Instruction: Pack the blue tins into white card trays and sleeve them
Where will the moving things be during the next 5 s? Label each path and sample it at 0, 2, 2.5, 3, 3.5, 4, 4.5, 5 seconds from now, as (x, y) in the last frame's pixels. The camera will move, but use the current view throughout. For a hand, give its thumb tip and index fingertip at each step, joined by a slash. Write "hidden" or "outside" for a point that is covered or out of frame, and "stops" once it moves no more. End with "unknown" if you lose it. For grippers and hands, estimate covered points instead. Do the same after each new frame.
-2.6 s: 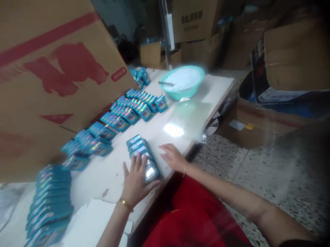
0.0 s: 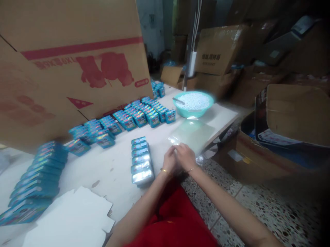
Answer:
bunch of blue tins: (142, 168) (123, 229) (131, 224) (131, 209) stops
card tray with blue tins: (141, 161) (131, 208) (137, 203) (137, 194) (138, 193) (137, 194) (134, 191) (137, 193)
clear plastic sleeve: (190, 137) (160, 154) (165, 152) (160, 150) (157, 148) (152, 146) (150, 146) (152, 149)
left hand: (178, 150)/(179, 148) (128, 196)/(132, 184) (137, 194)/(139, 180) (130, 175)/(135, 173) (141, 157)/(141, 160) (139, 158)/(139, 160) (135, 161)/(134, 165) (134, 163)/(132, 167)
right hand: (177, 149)/(173, 147) (155, 173)/(153, 175) (156, 166)/(152, 165) (161, 169)/(154, 165) (162, 163)/(162, 166) (159, 162)/(158, 165) (155, 168)/(155, 172) (158, 174)/(162, 176)

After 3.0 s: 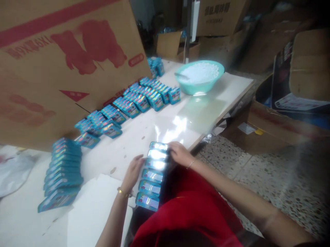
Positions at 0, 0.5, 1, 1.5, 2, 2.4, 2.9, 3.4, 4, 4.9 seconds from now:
bunch of blue tins: (150, 189) (151, 189) (150, 189) (149, 188) (150, 188) (151, 188) (146, 194) (146, 195) (146, 179) (142, 156)
card tray with blue tins: (153, 175) (154, 175) (153, 175) (150, 173) (153, 174) (153, 175) (148, 180) (147, 180) (143, 170) (138, 150)
clear plastic sleeve: (169, 132) (166, 130) (162, 129) (160, 129) (163, 132) (160, 134) (154, 152) (148, 161) (143, 164) (138, 149)
left hand: (143, 159)/(147, 157) (151, 142)/(151, 144) (149, 142)/(149, 145) (146, 146)/(145, 150) (145, 148)/(143, 152) (145, 153)/(143, 158) (138, 169)/(138, 173) (134, 179)/(135, 183) (133, 188)/(133, 194) (138, 173)/(140, 173)
right hand: (172, 150)/(164, 147) (172, 144)/(173, 148) (169, 144)/(169, 147) (167, 150)/(167, 154) (170, 155)/(174, 157) (171, 155)/(172, 158) (167, 174)/(169, 178) (163, 178)/(166, 179) (159, 180)/(163, 181) (157, 161)/(159, 164)

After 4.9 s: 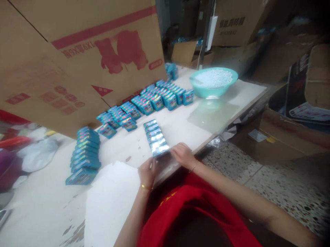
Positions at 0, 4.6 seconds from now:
card tray with blue tins: (156, 139) outside
clear plastic sleeve: (156, 139) outside
left hand: (155, 159)/(156, 160) outside
right hand: (172, 150)/(173, 153) outside

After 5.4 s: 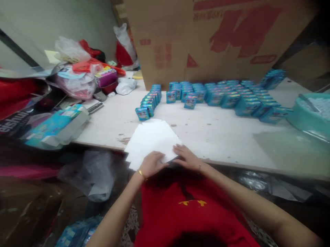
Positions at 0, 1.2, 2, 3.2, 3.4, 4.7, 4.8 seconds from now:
white and blue foldable card tray: hidden (144, 123) (214, 136) (219, 137) (218, 138) (213, 131) (212, 130)
left hand: (168, 164)/(166, 157) (130, 128)/(131, 136) (206, 169)/(211, 156) (205, 148)/(206, 149) (212, 150)/(209, 151) (208, 151)/(205, 133) (207, 157)/(201, 136)
right hand: (175, 162)/(172, 150) (174, 163)/(174, 156) (234, 165)/(225, 159) (233, 158)/(226, 156) (228, 158)/(221, 154) (223, 157)/(214, 150) (222, 157)/(213, 149)

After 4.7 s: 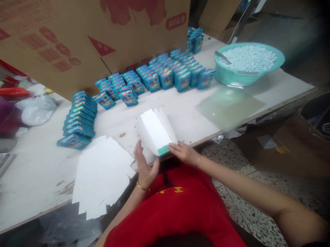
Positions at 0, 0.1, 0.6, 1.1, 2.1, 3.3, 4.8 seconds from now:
white and blue foldable card tray: (156, 131) (156, 131) (158, 130) (157, 132) (161, 129) (160, 136) (170, 137)
left hand: (158, 158)/(145, 142) (162, 162)/(146, 145) (162, 151)/(154, 141) (161, 154)/(145, 138) (160, 140)/(160, 141) (163, 149)/(164, 148) (169, 147)/(170, 141)
right hand: (176, 152)/(167, 148) (175, 152)/(165, 148) (167, 152)/(167, 153) (171, 150)/(172, 153) (186, 138)/(185, 141) (176, 139)/(177, 140) (169, 158)/(171, 159)

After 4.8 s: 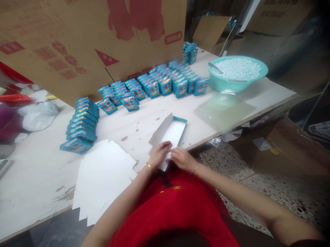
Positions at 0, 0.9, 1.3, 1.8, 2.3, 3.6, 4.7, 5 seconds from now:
white and blue foldable card tray: (170, 139) (165, 142) (166, 141) (165, 132) (163, 132) (167, 139) (167, 137) (163, 140)
right hand: (170, 159)/(171, 160) (174, 154)/(170, 154) (179, 157)/(171, 154) (179, 153)/(173, 150) (176, 148)/(173, 142) (186, 145)/(187, 147) (178, 145)/(176, 146) (177, 144)/(177, 145)

